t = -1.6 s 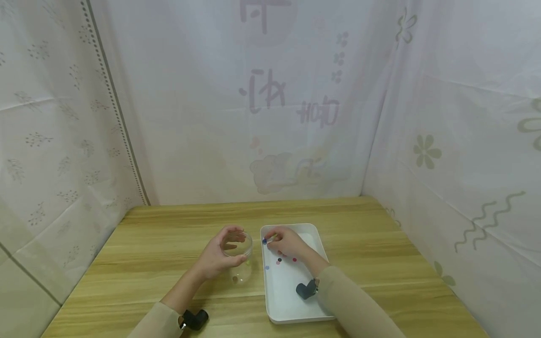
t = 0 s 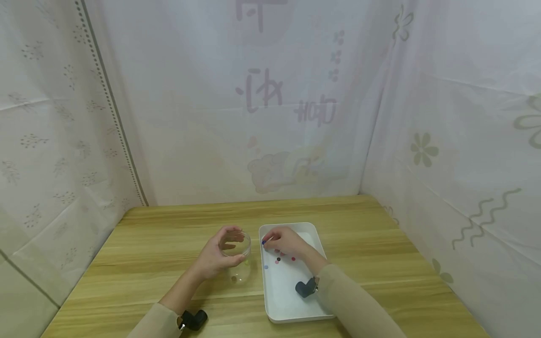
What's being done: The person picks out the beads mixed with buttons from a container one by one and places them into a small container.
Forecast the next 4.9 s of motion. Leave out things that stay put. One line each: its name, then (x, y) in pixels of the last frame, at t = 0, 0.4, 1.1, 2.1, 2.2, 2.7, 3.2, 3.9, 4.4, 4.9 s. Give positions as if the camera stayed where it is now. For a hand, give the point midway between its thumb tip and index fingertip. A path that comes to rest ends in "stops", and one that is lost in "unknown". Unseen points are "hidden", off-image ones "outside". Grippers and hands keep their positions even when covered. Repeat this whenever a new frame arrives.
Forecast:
dark blue bead: (263, 242) (264, 241) (267, 234) (268, 220) (266, 218) (257, 213) (249, 214) (239, 228) (238, 233) (245, 276)
right hand: (272, 245) (274, 245) (276, 237) (276, 224) (275, 222) (265, 216) (257, 218) (247, 231) (246, 234) (256, 219)

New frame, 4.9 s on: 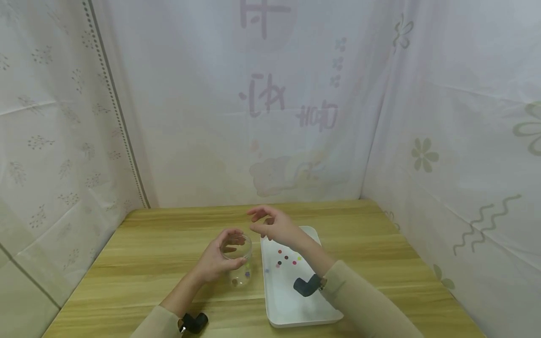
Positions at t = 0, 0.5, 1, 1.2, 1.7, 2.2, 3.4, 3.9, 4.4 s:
right hand: (257, 221) (274, 218) (285, 221) (286, 224) (287, 235) (286, 243) (278, 244) (277, 246) (275, 248)

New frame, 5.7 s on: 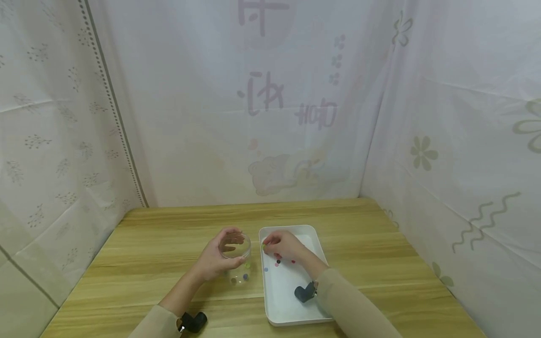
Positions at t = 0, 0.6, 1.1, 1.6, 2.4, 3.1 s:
yellow-green bead: (265, 245) (266, 240) (266, 234) (264, 228) (249, 224) (236, 233)
right hand: (274, 249) (275, 244) (275, 237) (274, 229) (256, 226) (247, 234)

